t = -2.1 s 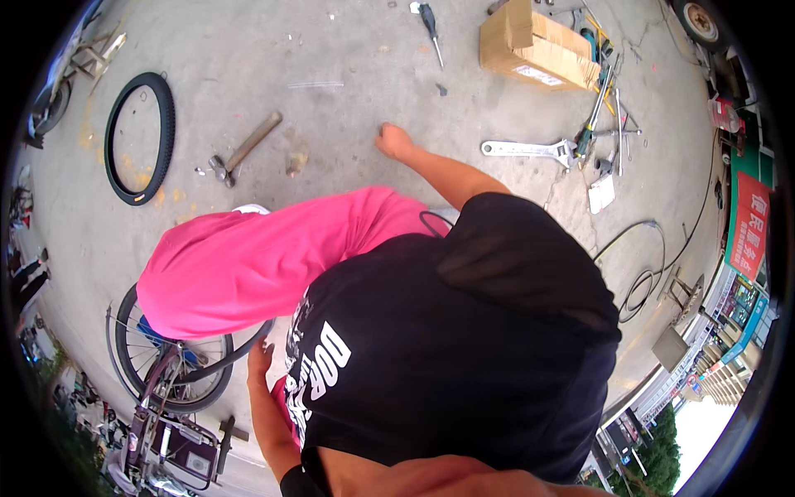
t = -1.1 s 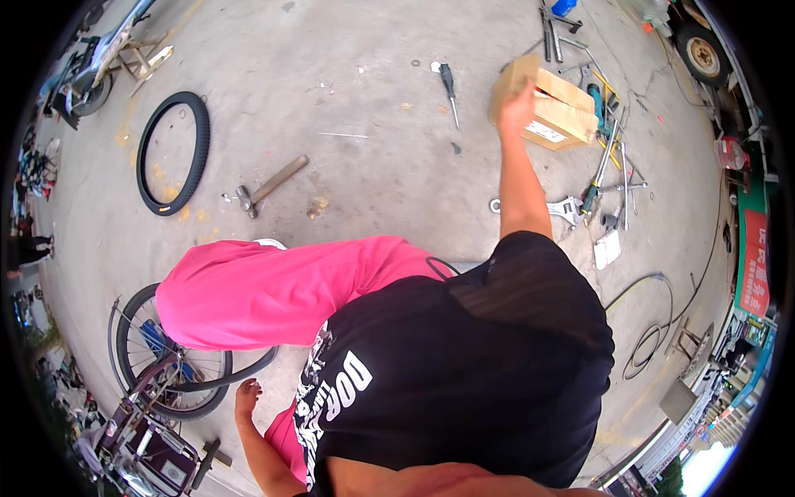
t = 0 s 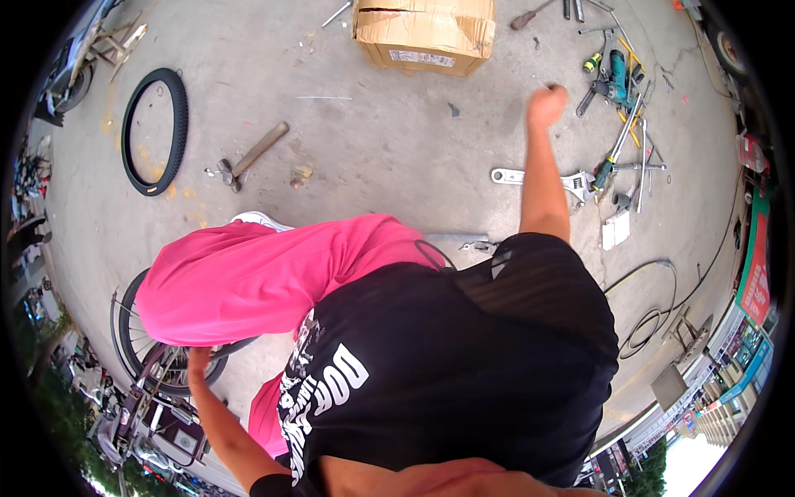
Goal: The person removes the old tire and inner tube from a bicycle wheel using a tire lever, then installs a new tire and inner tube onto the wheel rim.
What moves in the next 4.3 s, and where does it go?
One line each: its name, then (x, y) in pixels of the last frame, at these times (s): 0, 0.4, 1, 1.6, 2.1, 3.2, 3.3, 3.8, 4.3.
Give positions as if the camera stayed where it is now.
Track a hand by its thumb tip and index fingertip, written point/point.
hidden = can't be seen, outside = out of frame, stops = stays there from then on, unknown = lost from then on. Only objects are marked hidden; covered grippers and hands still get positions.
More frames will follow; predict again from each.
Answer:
dark adjustable wrench: (589, 97) (589, 97) (589, 97) (589, 97) (578, 89) (452, 90) (398, 90) (125, 199) (123, 211)
spoked wheel with worn tire: (170, 344) (170, 344) (170, 344) (170, 344) (170, 344) (170, 344) (170, 344) (170, 344) (147, 342)
left hand: (211, 345)/(210, 345) (163, 346)/(168, 343) (190, 358)/(193, 359) (182, 349)/(178, 341) (183, 348)/(177, 340) (216, 318)/(217, 314) (201, 325)/(202, 321) (204, 307)/(207, 297) (196, 365)/(202, 361)
right hand: (544, 89)/(551, 86) (576, 115)/(578, 118) (564, 108)/(572, 115) (554, 117)/(565, 116) (556, 112)/(564, 108) (452, 97)/(462, 101) (404, 95)/(412, 98) (116, 200)/(129, 193) (115, 209)/(126, 203)

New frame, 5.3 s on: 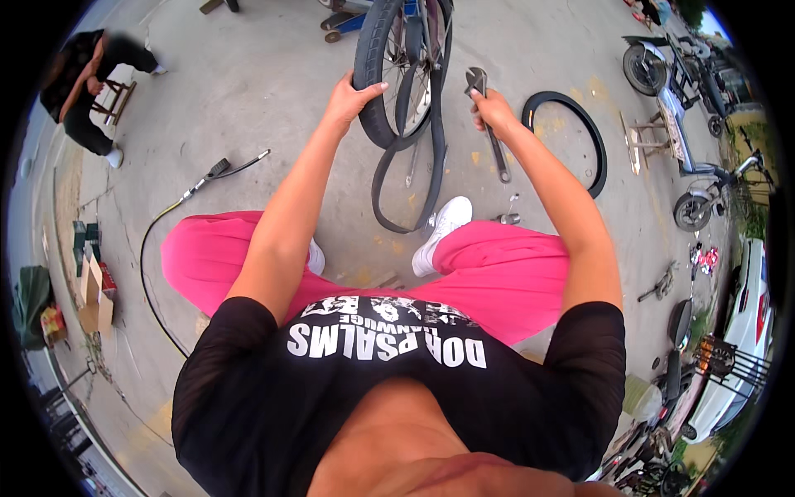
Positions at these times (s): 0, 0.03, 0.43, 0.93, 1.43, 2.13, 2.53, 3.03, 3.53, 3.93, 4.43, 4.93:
dark adjustable wrench: (488, 123) (478, 122) (457, 120) (464, 118) (467, 121) (464, 121) (463, 122) (462, 122) (458, 122) (458, 119) (455, 125) (466, 95)
spoked wheel with worn tire: (400, 62) (402, 63) (411, 66) (412, 69) (415, 71) (418, 74) (419, 74) (420, 77) (424, 76) (428, 74) (425, 77) (426, 52)
left hand: (388, 87)/(371, 78) (392, 88)/(375, 79) (412, 93)/(399, 84) (419, 94)/(411, 92) (423, 95)/(414, 91) (428, 97)/(419, 94) (431, 99)/(421, 96) (432, 101)/(424, 96) (435, 101)/(427, 98) (435, 100)/(427, 101) (435, 93)/(427, 96) (421, 99)/(416, 104)
right hand: (469, 91)/(471, 101) (465, 89)/(465, 98) (451, 90)/(453, 98) (452, 87)/(461, 94) (456, 92)/(463, 96) (456, 91)/(465, 92) (457, 91)/(466, 93) (455, 91)/(465, 93) (453, 91)/(463, 93) (453, 95)/(463, 96) (452, 139)/(452, 151) (470, 95)/(470, 93)

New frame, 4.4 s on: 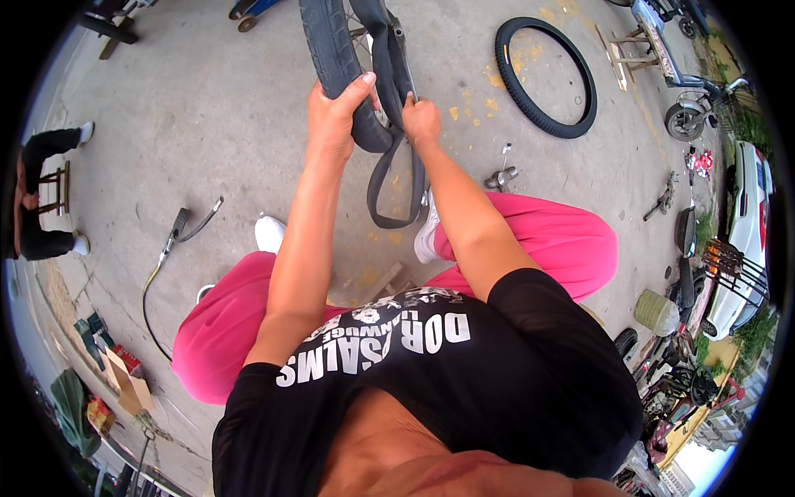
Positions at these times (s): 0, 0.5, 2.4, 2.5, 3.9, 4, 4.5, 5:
dark adjustable wrench: (409, 80) (413, 35) (468, 59) (462, 59) (365, 98) (353, 104) (353, 107) (346, 75)
spoked wheel with worn tire: (350, 60) (339, 40) (362, 46) (361, 43) (367, 24) (374, 17) (380, 25) (390, 28)
left hand: (370, 76)/(362, 79) (354, 90)/(351, 92) (398, 83)/(373, 80) (397, 83)/(375, 81) (421, 86)/(388, 69) (365, 74)/(384, 80) (358, 86)/(361, 92) (353, 58)/(358, 65)
right hand: (410, 97)/(414, 108) (418, 36)/(417, 33) (460, 81)/(462, 96) (445, 64)/(447, 79) (397, 121)/(397, 96) (397, 124)/(394, 94) (389, 102)/(406, 51) (401, 105)/(420, 59)

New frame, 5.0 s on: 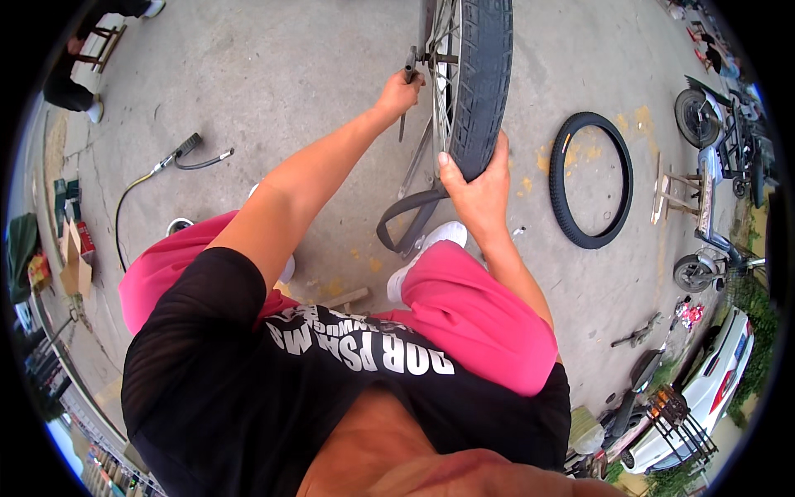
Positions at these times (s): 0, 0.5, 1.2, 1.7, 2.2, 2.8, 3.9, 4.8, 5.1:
dark adjustable wrench: (406, 92) (401, 100) (416, 116) (403, 72) (357, 13) (390, 135) (343, 169) stops
spoked wheel with worn tire: (471, 75) (465, 78) (471, 83) (460, 72) (464, 58) (460, 59) (475, 75) stops
small steel axle nut: (421, 57) (418, 57) (476, 77) (461, 78) hidden hidden (426, 61) stops
left hand: (422, 77)/(423, 85) (412, 110)/(411, 122) (399, 144)/(420, 127) (403, 60)/(394, 57) (380, 2)/(380, 4) (388, 156)/(386, 153) (383, 107)/(385, 103) (410, 44)/(414, 65) (410, 48)/(410, 65)

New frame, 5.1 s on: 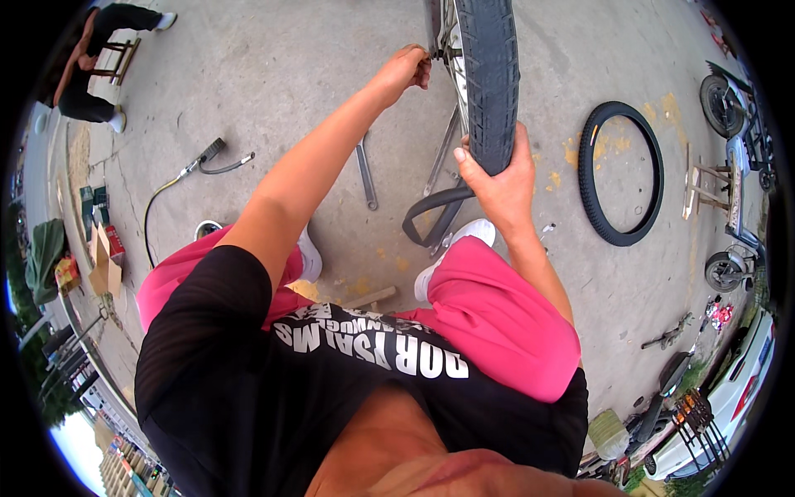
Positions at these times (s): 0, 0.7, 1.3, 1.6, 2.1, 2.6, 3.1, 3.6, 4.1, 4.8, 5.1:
spoked wheel with worn tire: (484, 72) (484, 74) (436, 74) (447, 74) (461, 86) (495, 78) (502, 77) (500, 82) (463, 63) (468, 75) (468, 75)
small steel axle nut: (432, 55) (430, 55) (429, 56) (428, 57) (436, 58) (427, 57) (428, 58) (433, 58) (444, 60) (451, 61) (456, 63)
left hand: (422, 45)/(424, 62) (422, 43)/(424, 61) (419, 47)/(421, 42) (418, 51)/(419, 48) (418, 42)/(424, 55) (425, 48)/(426, 44) stops
right hand: (458, 154)/(487, 122) (456, 154)/(485, 120) (495, 39)/(489, 55) (508, 50)/(495, 54) (503, 42)/(489, 44) (515, 47)/(499, 51) (517, 53)/(502, 52) (513, 52)/(496, 52) (512, 46)/(494, 46) (501, 40)/(485, 41) (499, 37)/(481, 37)

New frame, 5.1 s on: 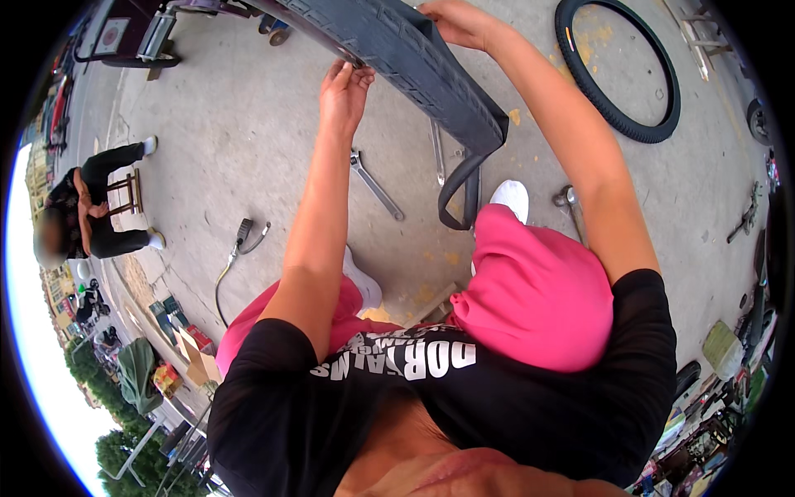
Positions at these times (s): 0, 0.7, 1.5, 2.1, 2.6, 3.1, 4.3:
spoked wheel with worn tire: (404, 57) (376, 57) (435, 66) (439, 55) (440, 51) (442, 51) (342, 65)
small steel axle nut: (355, 66) (355, 65) (355, 64) (356, 64) (353, 65) (329, 167) hidden
left hand: (341, 60)/(350, 54) (342, 60)/(350, 49) (342, 57)/(351, 53) (352, 54)/(358, 56) (349, 62)/(354, 59) (335, 179)/(335, 171) (296, 85)/(308, 65)
right hand: (405, 5)/(392, 17) (401, 1)/(400, 9) (416, 12)/(410, 20) (419, 5)/(417, 15) (416, 4)/(410, 11) (419, 1)/(415, 9) (402, 26)/(400, 23)

